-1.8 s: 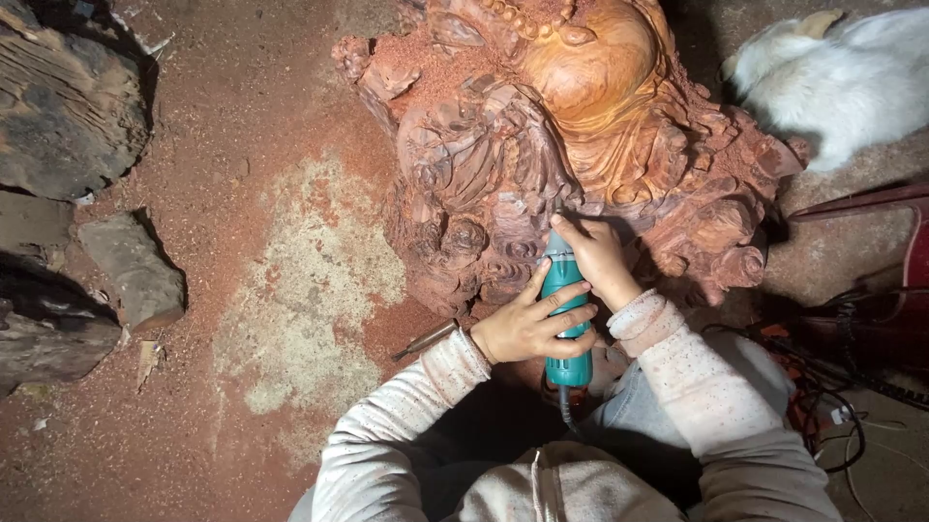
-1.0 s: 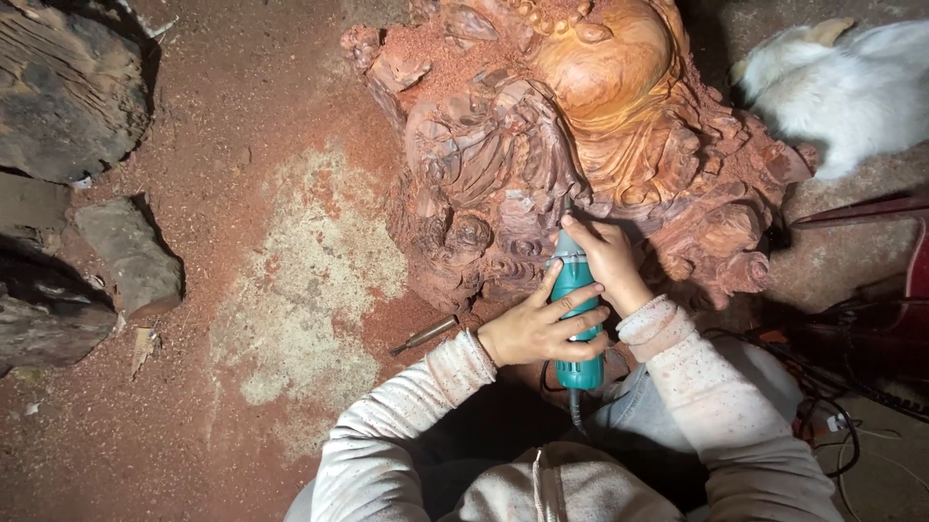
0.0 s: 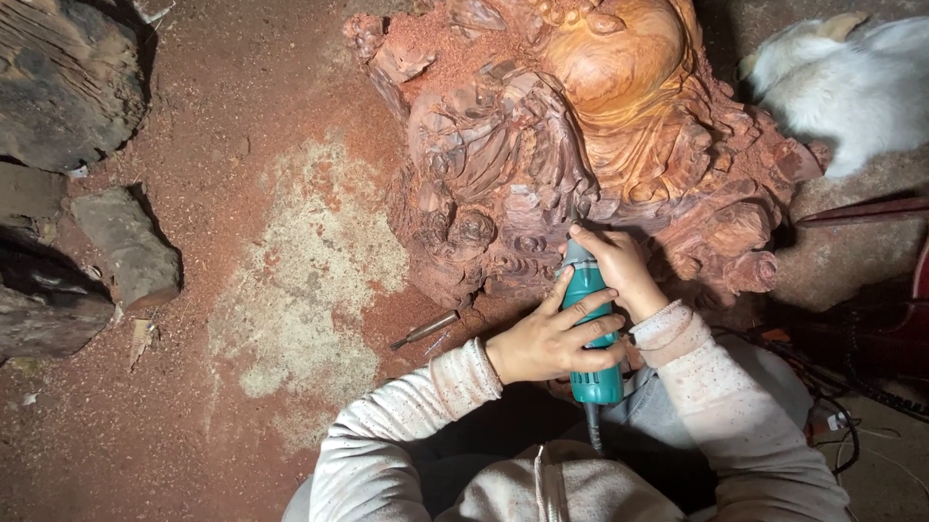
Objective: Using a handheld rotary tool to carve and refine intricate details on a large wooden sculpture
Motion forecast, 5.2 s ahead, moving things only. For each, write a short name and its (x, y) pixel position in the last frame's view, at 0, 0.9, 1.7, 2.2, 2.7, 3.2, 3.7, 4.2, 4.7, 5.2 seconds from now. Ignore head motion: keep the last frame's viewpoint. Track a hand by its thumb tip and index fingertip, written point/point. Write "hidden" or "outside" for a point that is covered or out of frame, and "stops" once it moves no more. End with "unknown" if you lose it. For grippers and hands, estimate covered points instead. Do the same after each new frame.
teal corded rotary tool: (589, 319) (582, 314) (579, 320) (571, 313) (564, 310) (567, 320) (565, 313) stops
left hand: (612, 347)/(621, 349) (597, 335)/(611, 342) (595, 354)/(605, 352) (587, 338)/(595, 347) (580, 327)/(587, 341) (584, 348)/(591, 354) (582, 333)/(586, 343) (580, 333)/(589, 341) (579, 340)/(589, 344) (577, 341)/(583, 344)

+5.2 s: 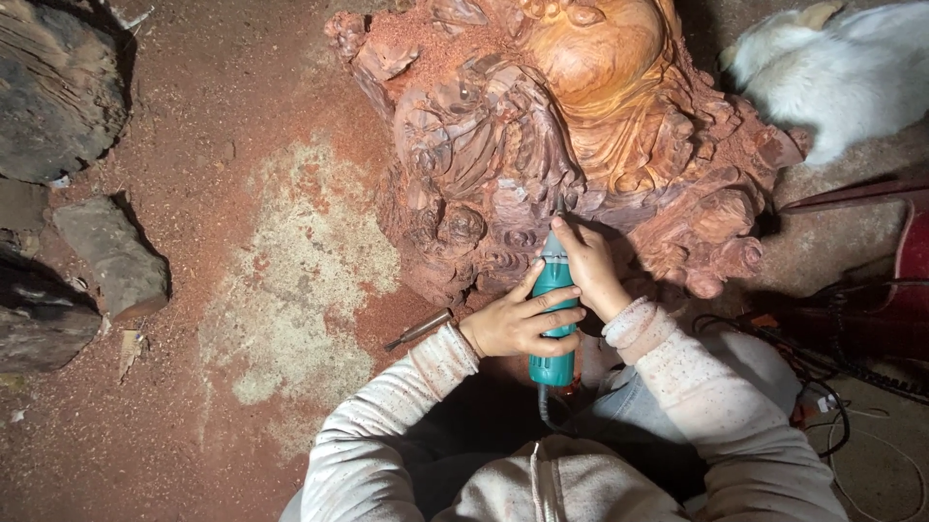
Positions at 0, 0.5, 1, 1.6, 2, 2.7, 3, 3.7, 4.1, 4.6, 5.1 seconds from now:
teal corded rotary tool: (552, 307) (557, 309) (561, 311) (574, 314) (574, 310) (550, 304) (546, 300) (544, 299) (534, 298) (525, 294) (527, 287)
left hand: (569, 334)/(576, 337) (574, 334)/(580, 337) (576, 340)/(588, 339) (593, 344)/(607, 341) (591, 338)/(606, 337) (568, 322)/(573, 332) (560, 303)/(583, 311) (563, 319)/(568, 330) (542, 321)/(556, 330) (538, 305)/(510, 262) (542, 296)/(515, 259)
right hand: (545, 221)/(538, 242) (549, 224)/(544, 241) (558, 224)/(553, 238) (562, 228)/(558, 242) (562, 224)/(558, 238) (539, 215)/(529, 233) (539, 210)/(529, 229) (535, 214)/(526, 235) (539, 212)/(523, 232) (534, 208)/(519, 230) (534, 199)/(514, 223)

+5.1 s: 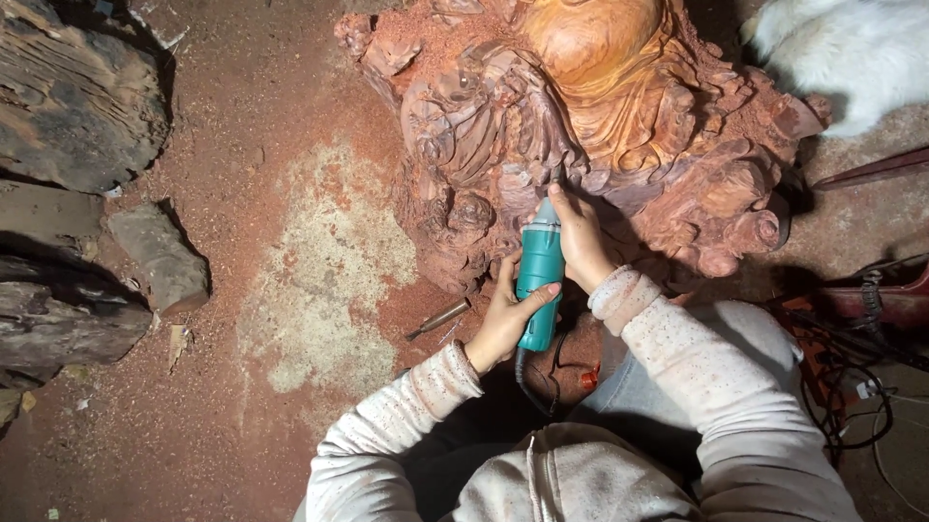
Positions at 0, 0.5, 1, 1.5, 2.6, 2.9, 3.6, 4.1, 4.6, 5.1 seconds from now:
teal corded rotary tool: (540, 274) (535, 276) (532, 275) (530, 273) (530, 280) (544, 280) (559, 272) (554, 278) (558, 276) (562, 283)
left hand: (555, 283)/(530, 248) (549, 283)/(526, 252) (546, 282)/(525, 253) (542, 280)/(524, 253) (544, 286)/(522, 258) (557, 289)/(537, 256) (572, 281)/(550, 248) (566, 286)/(544, 254) (571, 286)/(549, 249) (578, 290)/(552, 258)
right hand: (545, 185)/(526, 210) (543, 186)/(526, 212) (544, 187)/(525, 212) (539, 185)/(521, 210) (529, 191)/(519, 212) (551, 191)/(538, 210) (556, 183)/(543, 206) (540, 193)/(532, 216) (555, 189)/(545, 209) (545, 196)/(539, 218)

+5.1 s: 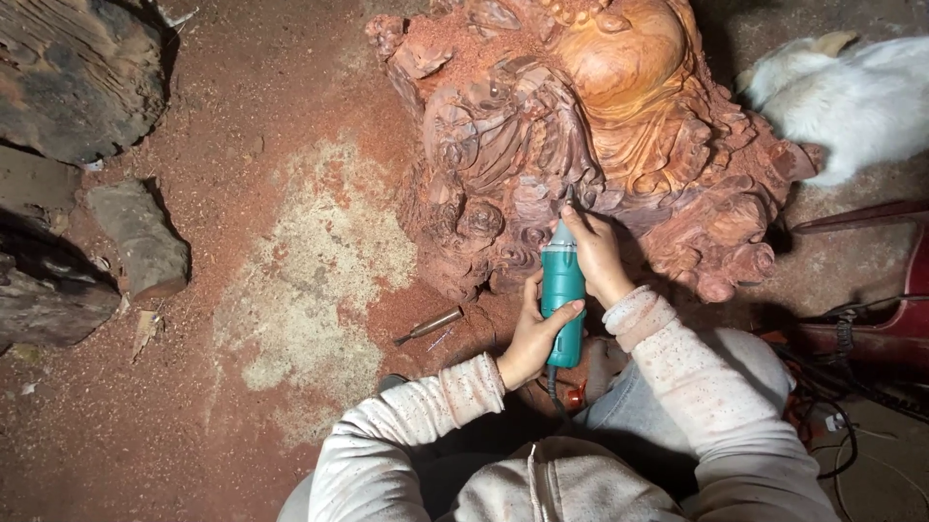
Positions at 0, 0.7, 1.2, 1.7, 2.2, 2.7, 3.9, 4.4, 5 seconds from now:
teal corded rotary tool: (562, 293) (559, 293) (554, 293) (549, 291) (529, 284) (510, 259) (506, 253) (513, 255) (513, 257)
left hand: (576, 301)/(551, 269) (572, 302)/(548, 269) (567, 305)/(545, 269) (563, 303)/(540, 266) (542, 304)/(521, 257) (526, 284)/(512, 225) (513, 274)/(507, 218) (518, 276)/(507, 225) (519, 279)/(510, 226)
right hand: (556, 208)/(547, 228) (560, 212)/(548, 231) (559, 213)/(548, 232) (558, 212)/(546, 230) (551, 213)/(538, 220) (548, 193)/(536, 197) (554, 192)/(544, 197) (556, 192)/(547, 200) (557, 195)/(547, 205)

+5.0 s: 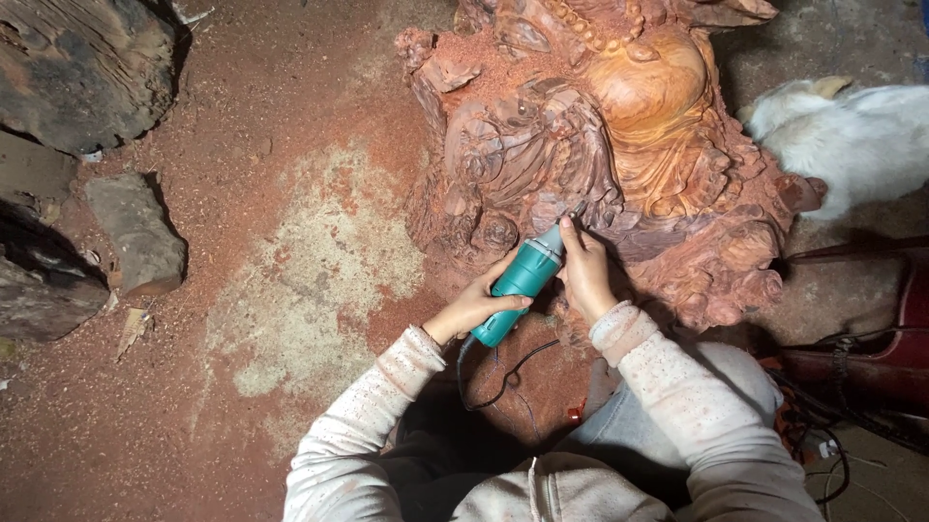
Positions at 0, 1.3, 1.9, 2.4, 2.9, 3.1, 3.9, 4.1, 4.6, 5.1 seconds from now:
teal corded rotary tool: (523, 280) (521, 285) (494, 265) (511, 242) (508, 236) (506, 237) (504, 236) (501, 235) (497, 264) (539, 306)
left hand: (531, 302)/(522, 249) (531, 304)/(518, 254) (499, 293)/(508, 232) (506, 271)/(527, 216) (506, 266)/(524, 213) (505, 266)/(524, 212) (504, 266)/(520, 210) (502, 267)/(520, 212) (503, 286)/(512, 231) (562, 329)/(540, 266)
right hand: (568, 223)/(556, 232) (553, 222)/(544, 233) (559, 221)/(546, 217) (587, 214)/(568, 209) (581, 202)/(564, 205) (578, 204)/(563, 206) (575, 200)/(563, 201) (572, 201)/(559, 203) (559, 214)/(550, 216) (559, 236)/(551, 242)

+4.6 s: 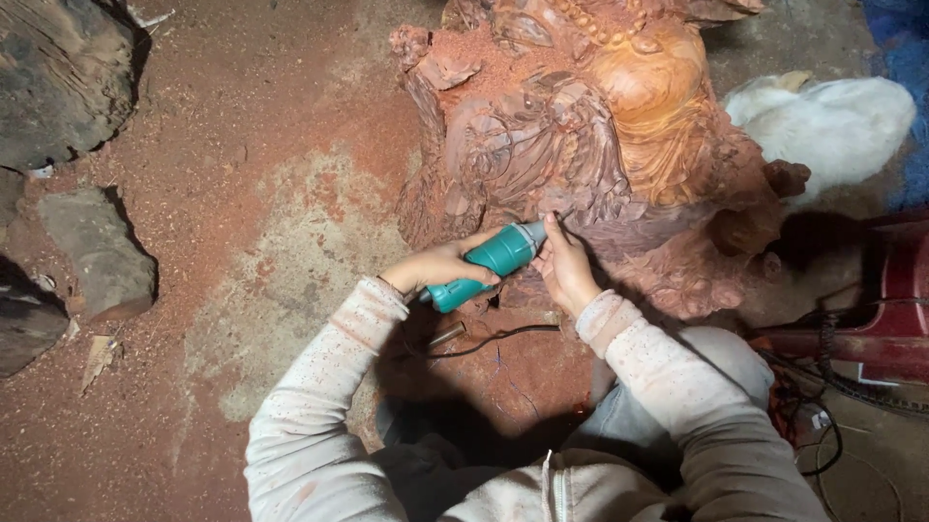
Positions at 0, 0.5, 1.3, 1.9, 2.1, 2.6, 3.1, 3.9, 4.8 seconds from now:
teal corded rotary tool: (492, 262) (537, 302) (556, 297) (556, 297) (552, 302) (517, 295) (527, 280) (528, 279) (514, 291)
left hand: (502, 283)/(505, 229) (563, 322)/(536, 262) (586, 312)/(547, 256) (588, 313)/(547, 259) (581, 317)/(544, 261) (547, 313)/(518, 253) (553, 294)/(522, 238) (550, 297)/(525, 235) (545, 307)/(516, 244)
right hand: (551, 211)/(540, 215) (552, 232)/(544, 240) (560, 222)/(549, 240) (558, 219)/(550, 240) (557, 226)/(547, 244) (542, 226)/(533, 233) (550, 203)/(537, 217) (556, 205)/(544, 218) (545, 218)/(530, 232)

